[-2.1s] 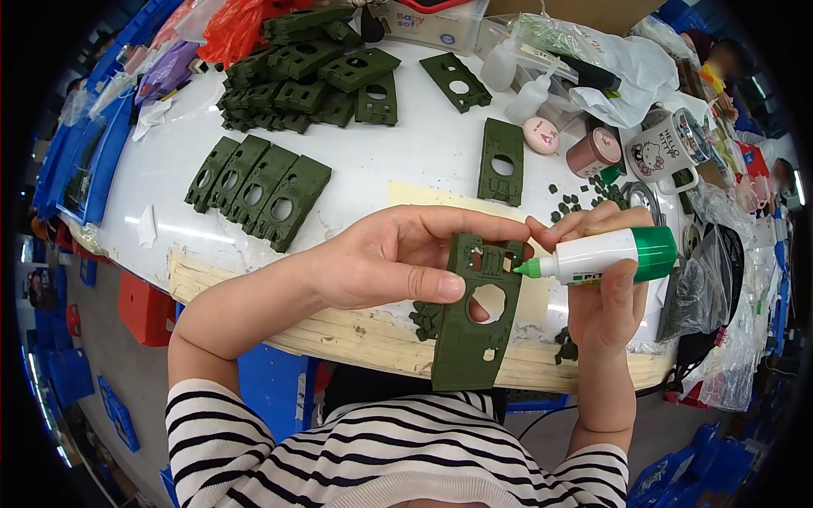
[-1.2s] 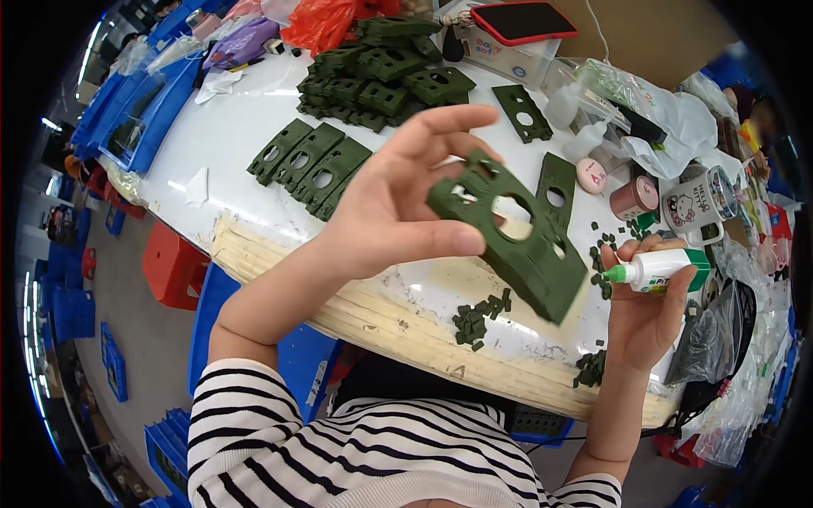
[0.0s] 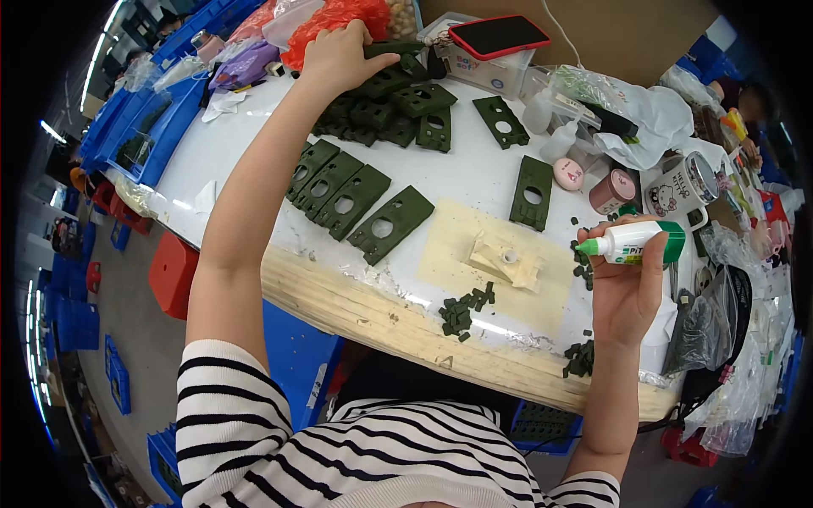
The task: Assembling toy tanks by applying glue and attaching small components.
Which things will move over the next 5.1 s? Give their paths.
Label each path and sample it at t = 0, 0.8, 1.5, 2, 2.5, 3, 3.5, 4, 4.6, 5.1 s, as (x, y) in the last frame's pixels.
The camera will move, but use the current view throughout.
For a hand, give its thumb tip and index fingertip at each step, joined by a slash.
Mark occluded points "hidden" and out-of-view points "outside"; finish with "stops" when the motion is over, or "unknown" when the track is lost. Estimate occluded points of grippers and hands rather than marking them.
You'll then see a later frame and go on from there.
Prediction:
white and green glue bottle: (631, 243) (632, 255) (609, 253) (607, 254) (611, 255) (606, 254) (618, 255) (599, 271) (562, 278) (561, 277)
green toy tank hull: (391, 50) (520, 240) (511, 251) (511, 252) (511, 251) (510, 252) (512, 249) (495, 303) (492, 323) (492, 322)
left hand: (391, 56)/(361, 41) (486, 267)/(513, 207) (477, 278)/(503, 215) (477, 279)/(504, 215) (477, 281)/(503, 213) (477, 282)/(503, 215) (482, 286)/(494, 194) (492, 272)/(524, 245) (493, 289)/(527, 265) (494, 292)/(529, 262)
right hand: (665, 238)/(634, 225) (661, 266)/(636, 229) (613, 263)/(613, 229) (610, 266)/(612, 231) (619, 265)/(614, 231) (612, 263)/(610, 232) (647, 268)/(620, 233) (621, 298)/(601, 249) (559, 309)/(562, 252) (560, 304)/(561, 253)

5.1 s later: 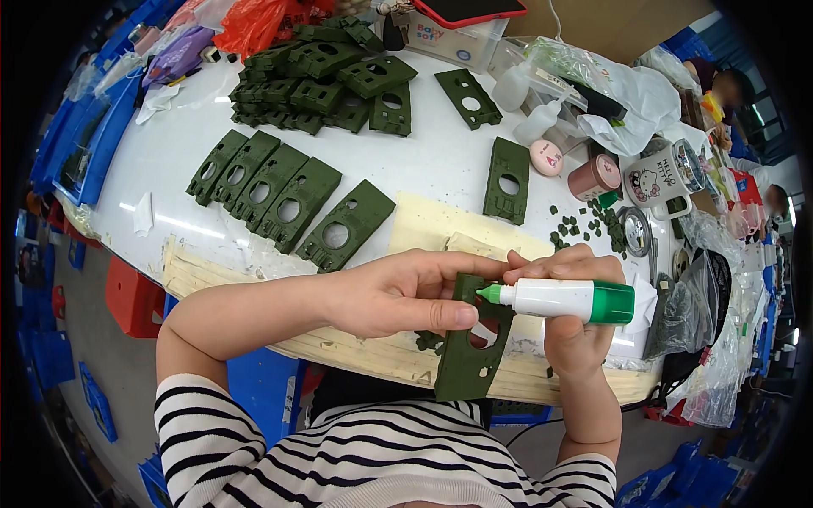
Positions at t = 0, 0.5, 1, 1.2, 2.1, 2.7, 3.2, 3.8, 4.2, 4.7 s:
white and green glue bottle: (559, 300) (558, 299) (560, 302) (560, 306) (572, 297) (596, 283) (592, 284) (596, 285) (591, 289) (590, 291)
right hand: (560, 336)/(556, 267) (561, 336)/(556, 264) (571, 339)/(559, 269) (565, 345)/(557, 274) (590, 326)/(568, 264) (624, 302)/(589, 251) (614, 299)/(584, 253) (622, 306)/(589, 253) (612, 315)/(584, 258) (609, 315)/(585, 259)

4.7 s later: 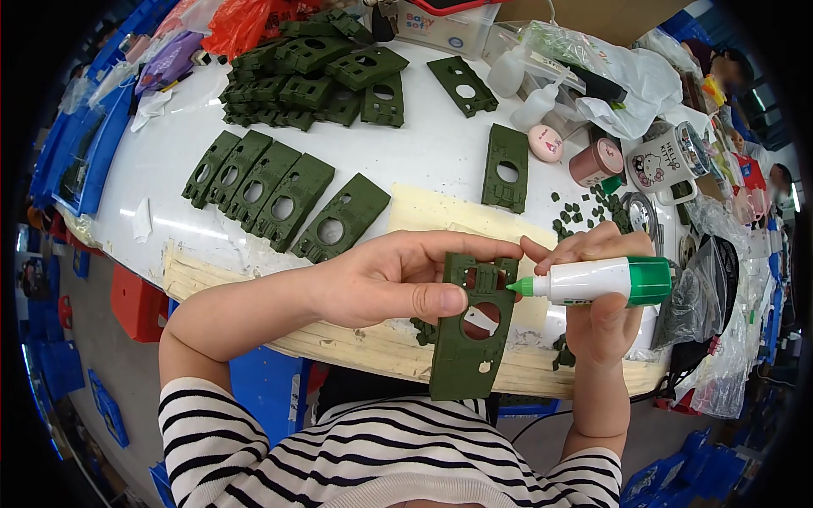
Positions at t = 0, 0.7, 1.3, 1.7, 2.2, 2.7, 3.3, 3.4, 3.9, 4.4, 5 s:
white and green glue bottle: (592, 282) (705, 267) (521, 315) stops
green toy tank hull: (468, 320) (463, 309) (458, 256) (468, 246) (466, 216) (451, 207) (452, 213) (455, 219) (463, 243) (464, 246) (464, 251)
small green hatch piece: hidden hidden hidden hidden (620, 202) (541, 210) (546, 214) (545, 215) (539, 225) (528, 224) (520, 225)
right hand: (613, 308)/(586, 247) (724, 305)/(707, 243) (541, 328)/(535, 297) (608, 249)/(612, 241) (628, 212)/(632, 204) (551, 224)/(549, 198) (560, 214)/(551, 190) (557, 219)/(551, 194) (542, 240)/(542, 222) (533, 242)/(533, 226) (527, 242)/(529, 228)

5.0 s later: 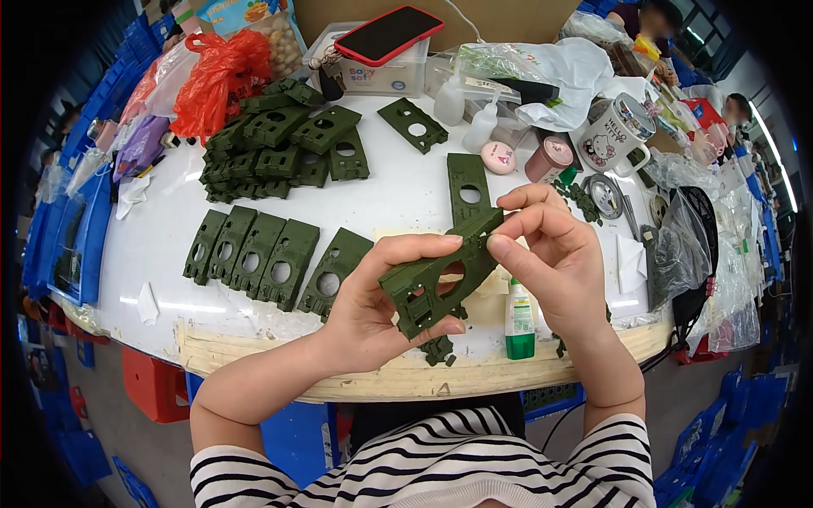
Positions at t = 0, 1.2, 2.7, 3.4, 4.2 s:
green toy tank hull: (445, 273) (446, 277) (462, 283) (400, 196) (397, 210)
right hand: (496, 251)/(495, 239) (497, 251)/(500, 245) (513, 238)/(504, 211) (459, 347)/(455, 336) (461, 322)/(452, 310)

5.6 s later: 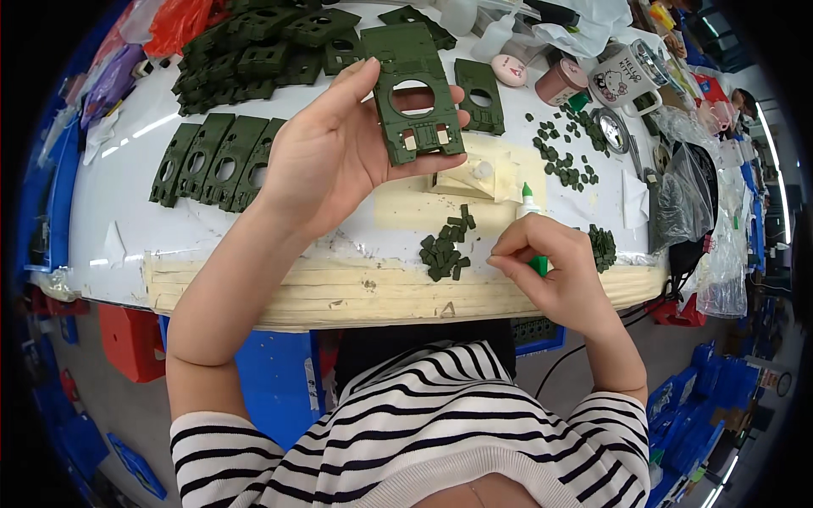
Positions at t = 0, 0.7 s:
small green plastic piece: (490, 260) (505, 117)
left hand: (365, 61)/(435, 68) (371, 63)/(409, 55)
right hand: (502, 258)/(512, 254) (516, 121)/(503, 104)

